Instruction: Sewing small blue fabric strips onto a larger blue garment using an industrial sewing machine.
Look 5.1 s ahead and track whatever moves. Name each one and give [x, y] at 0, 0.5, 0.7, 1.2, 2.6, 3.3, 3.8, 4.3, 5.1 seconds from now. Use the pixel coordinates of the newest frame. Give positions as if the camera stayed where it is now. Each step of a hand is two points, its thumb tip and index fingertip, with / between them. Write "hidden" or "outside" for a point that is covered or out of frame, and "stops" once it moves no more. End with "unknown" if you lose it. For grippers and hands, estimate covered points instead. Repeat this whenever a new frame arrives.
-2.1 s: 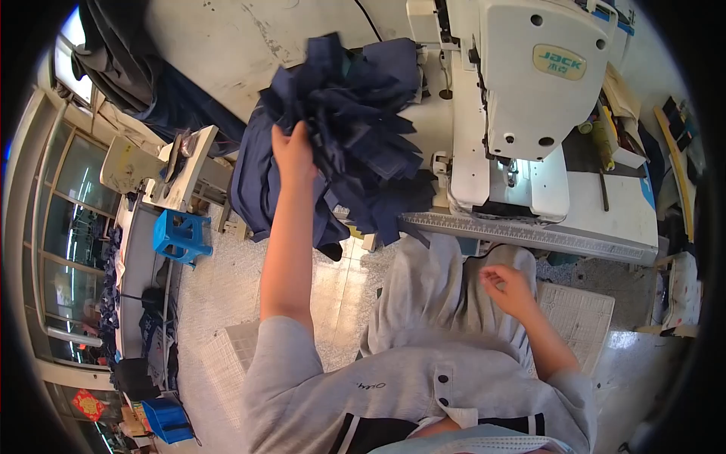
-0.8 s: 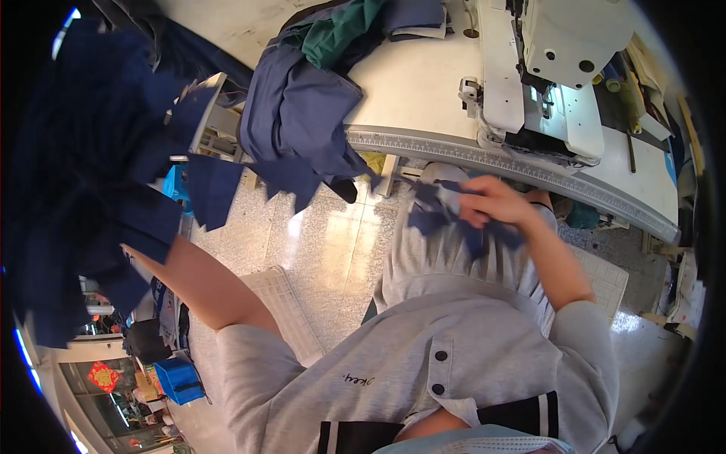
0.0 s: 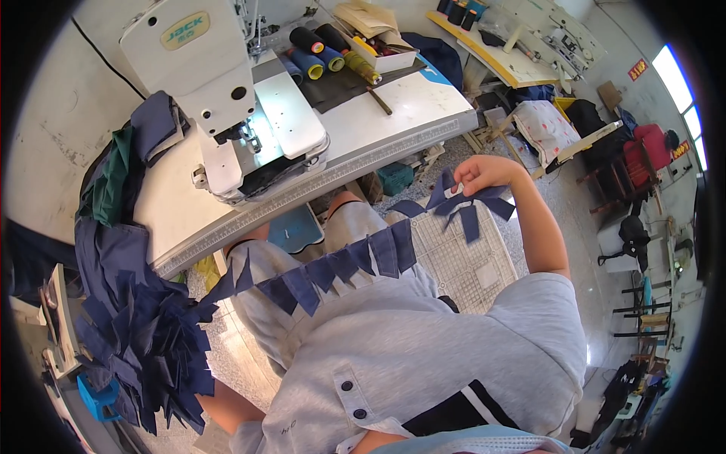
bundle of chained navy fabric strips: [147, 346] [158, 356] [156, 355] [184, 339] [245, 319] [288, 302] [283, 308] stops
left hand: [278, 180]/[292, 158] [294, 182]/[311, 163] [306, 178]/[325, 160] [308, 181]/[330, 164] [198, 295]/[216, 274] [274, 260]/[270, 238] [281, 268]/[272, 247] [251, 251]/[252, 248] [309, 289]/[297, 262]
right hand: [464, 198]/[455, 193] [471, 195]/[469, 190] [482, 192]/[480, 187] [490, 173]/[482, 167] [496, 124]/[476, 152] [337, 167]/[326, 213] [286, 230]/[281, 251] [312, 270]/[281, 251] [304, 255]/[297, 254]

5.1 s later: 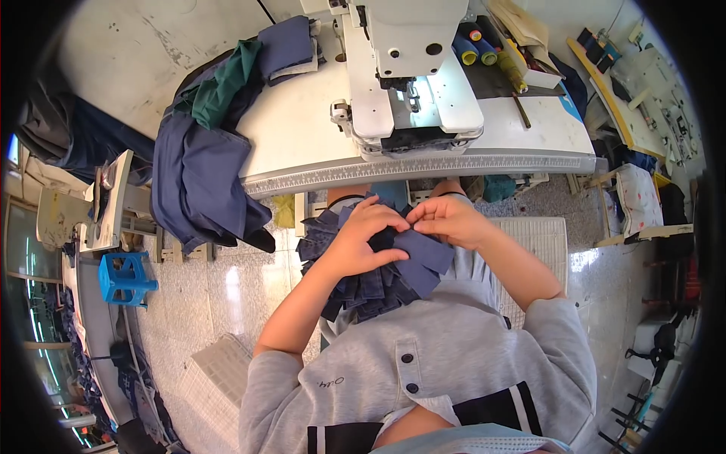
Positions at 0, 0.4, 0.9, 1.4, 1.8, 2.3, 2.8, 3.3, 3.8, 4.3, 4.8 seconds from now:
bundle of chained navy fabric strips: [372, 270] [375, 267] [371, 270] [374, 268] [376, 269] [386, 260] [384, 245] [390, 251] [399, 250] [408, 220] [410, 214]
left hand: [404, 260]/[405, 230] [399, 237]/[402, 216] [388, 189]/[404, 218] [398, 242]/[408, 214] [390, 206]/[396, 206] [404, 175]/[399, 165] [370, 250]/[352, 219] [393, 261]/[405, 235] [415, 224]/[415, 211] [405, 164]/[415, 147] [406, 153]/[414, 135]
right hand: [414, 226]/[404, 221] [411, 208]/[412, 210] [403, 219]/[403, 220] [438, 204]/[433, 208] [451, 222]/[443, 222] [432, 210]/[437, 204] [483, 185]/[479, 177] [599, 169]/[590, 157] [484, 177]/[472, 162] [437, 151]/[424, 139] [428, 171]/[433, 139]

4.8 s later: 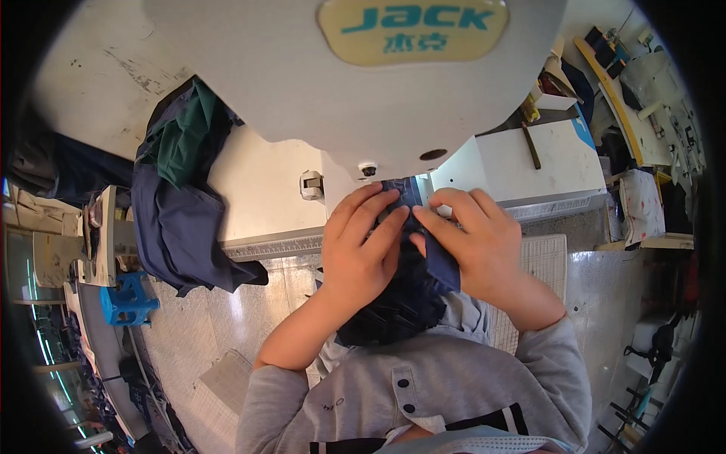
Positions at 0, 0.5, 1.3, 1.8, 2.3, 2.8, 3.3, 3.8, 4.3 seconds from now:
bundle of chained navy fabric strips: [395, 304] [410, 294] stops
right hand: [417, 250]/[424, 212] [421, 204]/[421, 171] [423, 204]/[422, 170] stops

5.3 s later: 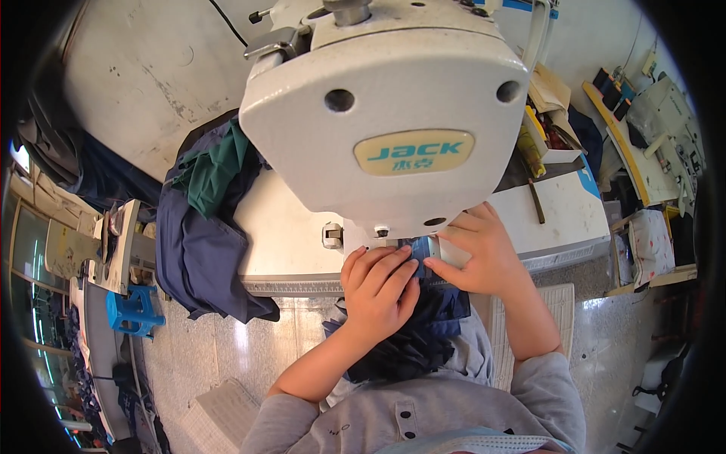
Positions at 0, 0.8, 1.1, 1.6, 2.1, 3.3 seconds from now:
left hand: [408, 276]/[413, 264] [409, 277]/[412, 262] [410, 278]/[414, 264] [408, 286]/[414, 273] [408, 289]/[415, 279] [404, 273]/[411, 262]
right hand: [431, 263]/[431, 230] [432, 260]/[432, 228] [433, 262]/[433, 230] [459, 284]/[467, 273] [436, 304]/[457, 281] [443, 301]/[447, 288]

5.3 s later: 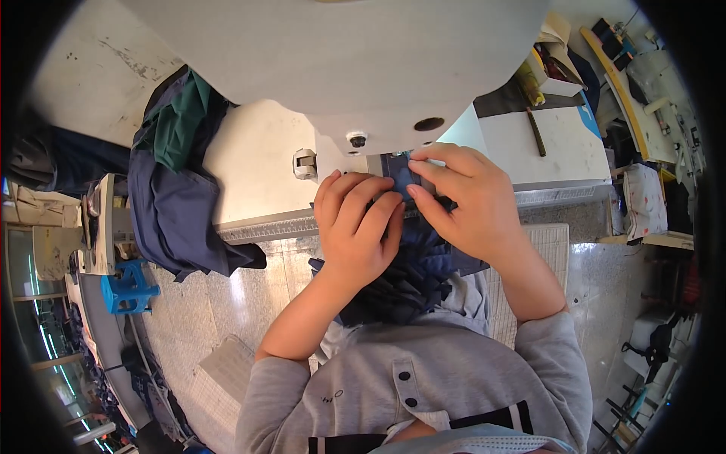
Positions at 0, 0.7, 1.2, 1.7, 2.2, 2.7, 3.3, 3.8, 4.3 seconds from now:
bundle of chained navy fabric strips: [406, 278] [405, 278] [404, 279] [402, 283] [404, 283] [401, 286] [401, 288] [396, 288] [394, 291]
left hand: [391, 204]/[394, 195] [391, 205]/[394, 198] [392, 205]/[394, 197] [393, 206]/[395, 199] [397, 209]/[397, 201] [399, 216]/[398, 208] [397, 220]/[398, 215] [393, 210]/[396, 201] [390, 199]/[396, 188]
right hand: [415, 189]/[418, 167] [416, 192]/[419, 169] [417, 191]/[420, 168] [417, 192]/[420, 169] [421, 200]/[424, 182] [420, 241]/[432, 224] [439, 244]/[447, 230] [439, 234]/[442, 212] [433, 225]/[441, 221]

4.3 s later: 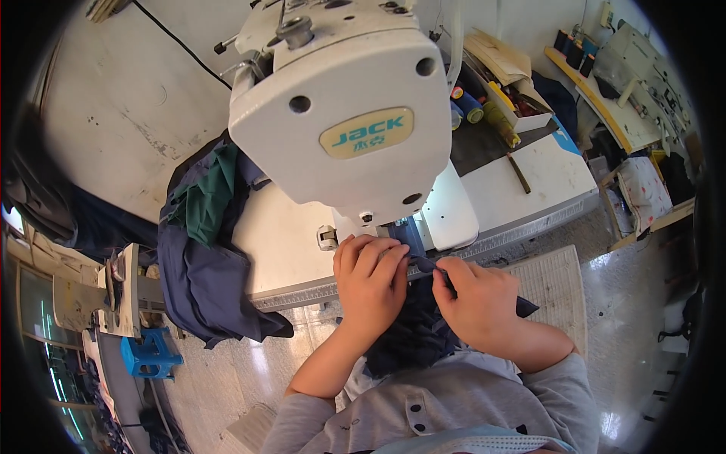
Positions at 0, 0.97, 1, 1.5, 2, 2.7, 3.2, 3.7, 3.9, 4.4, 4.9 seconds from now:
bundle of chained navy fabric strips: [413, 334] [418, 345] [419, 344] [418, 335] [422, 328] [422, 320] stops
left hand: [400, 258]/[404, 249] [417, 304]/[409, 294] [416, 304]/[409, 293] [415, 297]/[416, 275] [407, 280]/[414, 252] [400, 267]/[403, 253] stops
right hand: [437, 273]/[443, 268] [438, 301]/[440, 290] [438, 297]/[440, 286] [433, 283]/[435, 274] [426, 259]/[427, 253] [422, 262]/[420, 242] [420, 262]/[419, 242] [421, 260]/[422, 235] stops

